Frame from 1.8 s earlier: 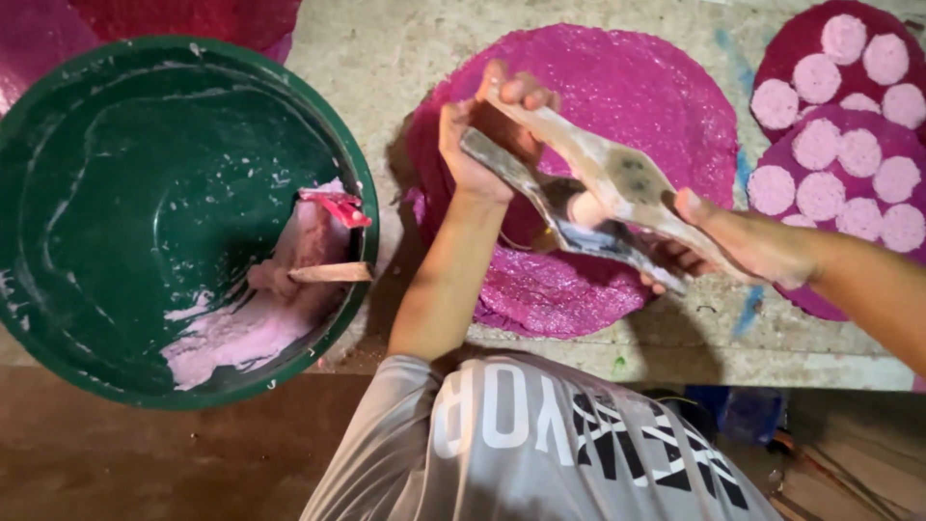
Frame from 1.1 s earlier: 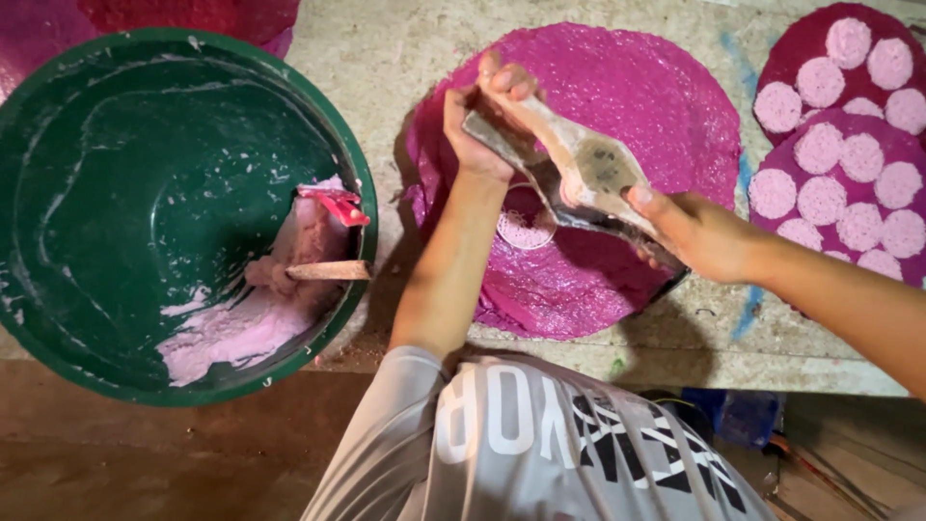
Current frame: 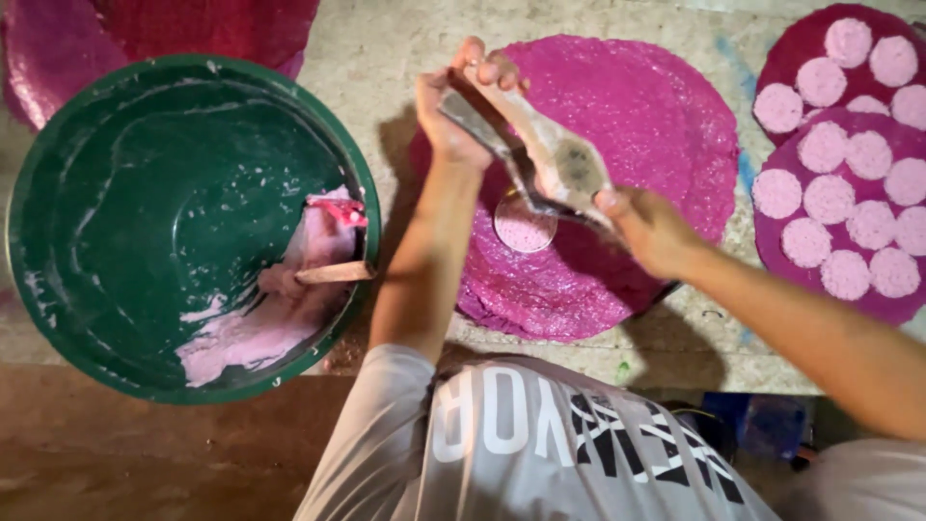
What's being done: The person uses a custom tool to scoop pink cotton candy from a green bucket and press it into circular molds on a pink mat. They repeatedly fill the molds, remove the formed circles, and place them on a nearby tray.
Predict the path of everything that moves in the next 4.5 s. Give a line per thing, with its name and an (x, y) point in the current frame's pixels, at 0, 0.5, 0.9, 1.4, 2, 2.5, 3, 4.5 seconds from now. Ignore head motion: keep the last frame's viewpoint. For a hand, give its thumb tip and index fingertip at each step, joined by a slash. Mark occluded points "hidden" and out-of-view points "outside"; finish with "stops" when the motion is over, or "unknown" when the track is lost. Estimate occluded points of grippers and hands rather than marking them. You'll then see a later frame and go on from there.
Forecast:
wooden dough press with brass nozzle: (557, 169) (736, 232) (791, 248) (767, 247) (785, 260) (786, 287) (759, 276) (575, 212)
white ring mold: (525, 220) (522, 217) (505, 145) (570, 238) stops
stack of round magenta mats: (579, 185) (579, 185) (579, 185) (586, 187) (569, 187) (577, 192) (599, 179) (599, 179)
left hand: (445, 75)/(480, 65) (515, 261)/(511, 154) (485, 158)/(445, 87) (484, 244)/(447, 190) (455, 228)/(443, 202) (462, 221)/(464, 197) (474, 205)/(431, 165) (456, 114)/(489, 132)
right hand: (608, 195)/(608, 237) (728, 337)/(675, 265) (773, 350)/(719, 282) (765, 348)/(708, 277) (772, 363)/(719, 291) (771, 379)/(713, 303) (752, 366)/(703, 305) (625, 224)/(634, 282)

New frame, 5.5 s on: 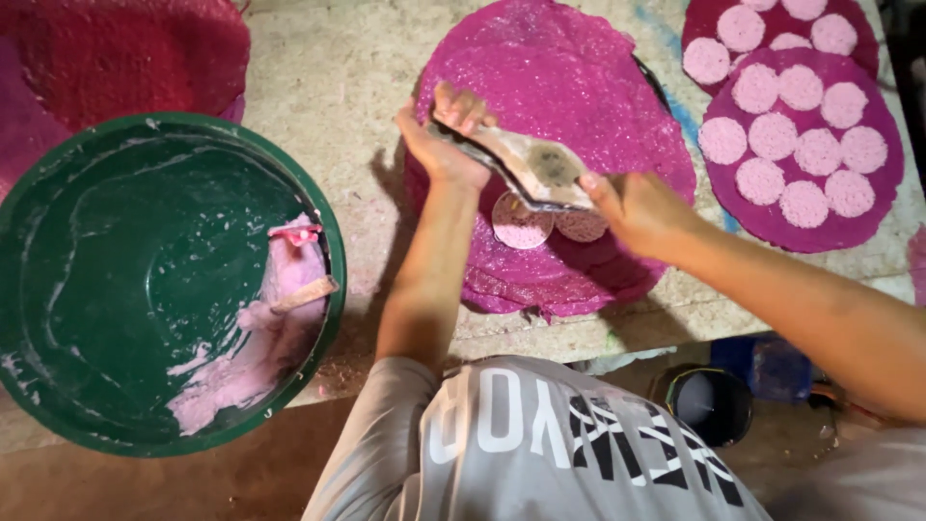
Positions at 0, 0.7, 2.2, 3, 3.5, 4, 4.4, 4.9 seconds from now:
wooden dough press with brass nozzle: (535, 169) (590, 183) (510, 498) (106, 381) (27, 399) (163, 415) (68, 330) outside
wooden scooping stick: (302, 294) (302, 294) (302, 294) (302, 294) (295, 318) (276, 408) outside (149, 328)
left hand: (412, 104)/(446, 115) (494, 229)/(486, 156) (475, 451)/(491, 429) (144, 409)/(119, 373) (68, 399)/(18, 375) (176, 396)/(120, 351) (115, 356)/(73, 337) (10, 357)/outside
right hand: (590, 178)/(609, 219) (634, 256)/(586, 248) outside/(606, 497) (116, 339)/outside (323, 329)/(318, 319) (217, 450)/(163, 422) (154, 422)/(30, 406) (238, 378)/(189, 349)

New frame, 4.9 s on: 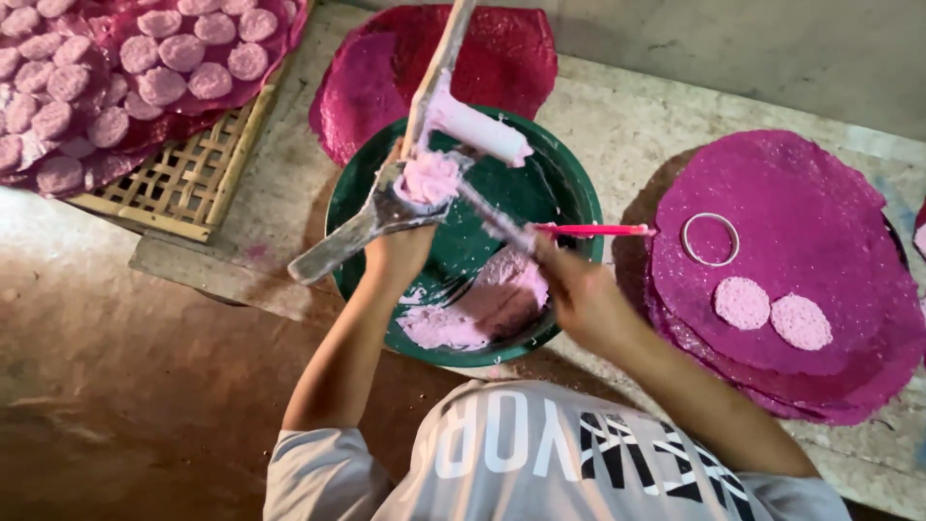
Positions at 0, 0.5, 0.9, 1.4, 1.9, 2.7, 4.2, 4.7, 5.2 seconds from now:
wooden dough press with brass nozzle: (422, 174) (441, 185) (484, 217) (487, 229) (474, 228) (420, 159) (446, 241) (713, 356) (853, 351)
wooden scooping stick: (503, 224) (511, 249) (591, 232) (548, 240) (597, 238) (481, 274) (535, 262) (570, 277) (570, 277)
left hand: (435, 199)/(409, 162) (455, 210)/(436, 159) (485, 239)/(473, 172) (494, 263)/(488, 188) (474, 236)/(471, 182) (444, 183)/(406, 113) (451, 305)/(460, 269) (648, 364)/(664, 341) (817, 388)/(834, 355)
right hand: (555, 283)/(541, 245) (558, 282)/(547, 247) (592, 262)/(558, 230) (591, 273)/(568, 236) (660, 276)/(611, 232) (553, 296)/(538, 261) (592, 303)/(599, 219) (820, 388)/(857, 337) outside/(917, 306)

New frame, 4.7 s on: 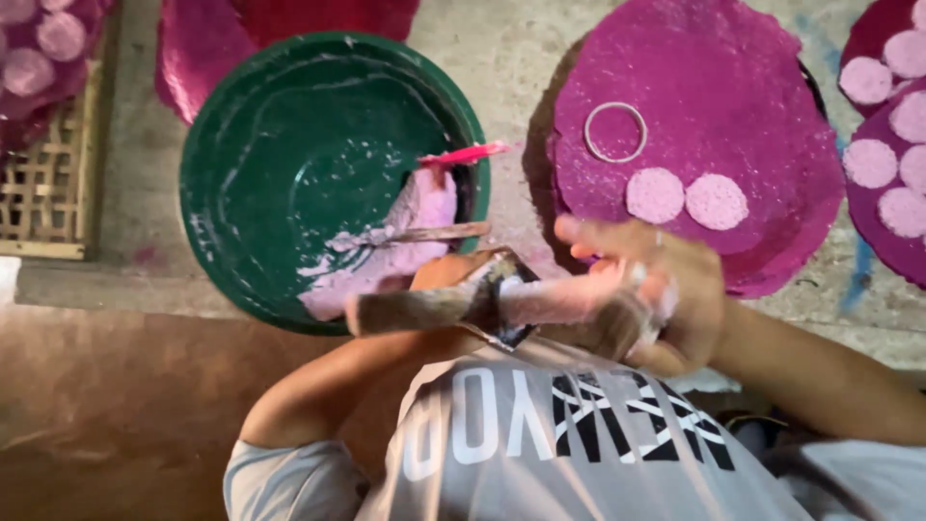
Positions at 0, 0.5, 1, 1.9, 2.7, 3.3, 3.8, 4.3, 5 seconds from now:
wooden dough press with brass nozzle: (528, 301) (697, 247) (808, 200) (802, 192) (673, 100) (638, 103) (613, 96) (623, 90) (701, 91)
white ring mold: (615, 132) (615, 132) (580, 130) (591, 138) (604, 136) stops
left hand: (488, 317)/(512, 284) (674, 291)/(693, 249) (580, 98)/(573, 85) (589, 165)/(585, 167) (549, 55)/(560, 32) (524, 65)/(534, 58) (505, 41)/(521, 40) (514, 33)/(535, 26) (585, 153)/(575, 78)
right hand: (607, 322)/(619, 265) (798, 299)/(752, 184) (794, 299)/(784, 245) (779, 279)/(774, 266) (744, 98)/(713, 166) (691, 106)/(710, 172) (668, 112)/(667, 156) (683, 98)/(696, 151) (765, 140)/(693, 146)

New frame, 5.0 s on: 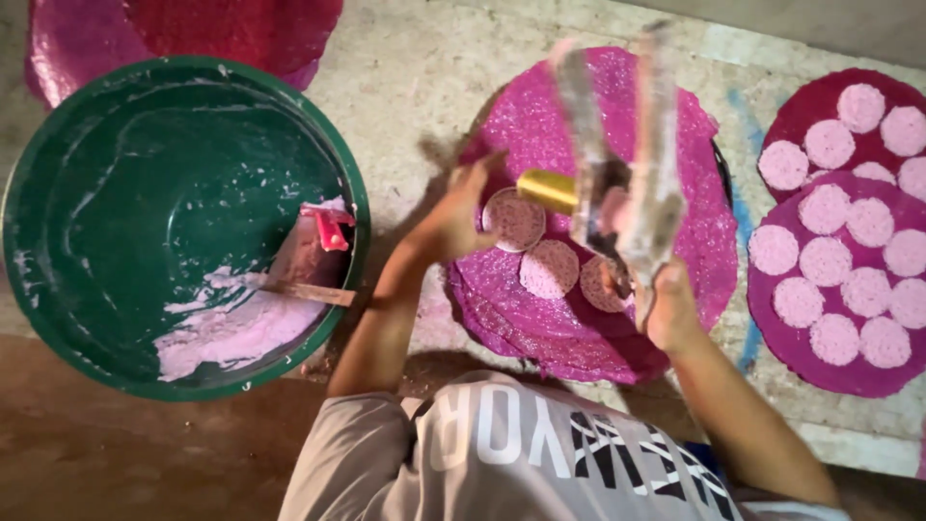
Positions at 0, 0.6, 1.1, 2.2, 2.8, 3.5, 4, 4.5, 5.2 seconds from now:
wooden dough press with brass nozzle: (619, 195) (782, 274) (793, 279) (641, 243) (581, 219) (577, 212) (589, 201) (611, 197) (824, 292)
white ring mold: (514, 219) (578, 252) (578, 252) (578, 252) (578, 252) (578, 252) (578, 252) (578, 252) (601, 181)
stack of round magenta mats: (590, 214) (590, 214) (592, 210) (625, 201) stops
left hand: (500, 225)/(501, 141) (513, 137)/(492, 94) (484, 248)/(485, 230) (536, 175)/(573, 147) (446, 134)/(482, 153) (455, 122)/(489, 146) (474, 110)/(502, 132) (521, 187)/(527, 150) (583, 223)/(589, 119)
right hand: (668, 271)/(606, 246) (798, 363)/(728, 294) (805, 361)/(733, 302) (718, 294)/(657, 313) (633, 235)/(647, 282) (629, 230)/(635, 261) (645, 215)/(648, 244) (674, 254)/(635, 256) (807, 375)/(751, 350)

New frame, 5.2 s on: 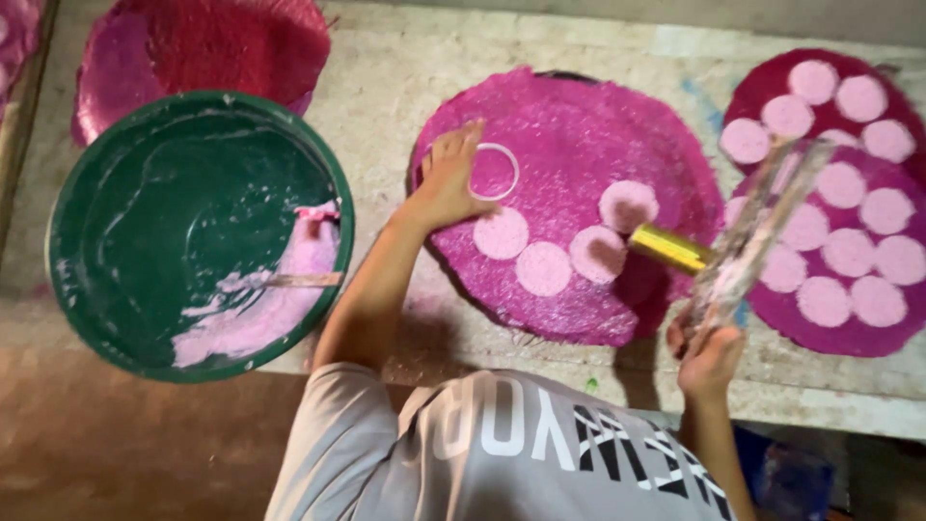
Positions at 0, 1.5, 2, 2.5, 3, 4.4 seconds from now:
wooden dough press with brass nozzle: (731, 253) (25, 325) (6, 318) (15, 305) (38, 327) (125, 287)
white ring mold: (489, 171) hidden (344, 197) stops
wooden scooping stick: (297, 279) (297, 279) (241, 267) (262, 325) (285, 271) (195, 306)
left hand: (503, 219)/(488, 128) (44, 383)/(71, 343) (67, 339)/(34, 316) (74, 332)/(32, 303) (88, 328)/(39, 290) (128, 305)/(117, 256)
right hand: (727, 333)/(684, 321) (177, 256)/(127, 229) (249, 288)/(235, 281) (269, 327)/(274, 318) (281, 286)/(304, 272) (130, 330)/(99, 299)

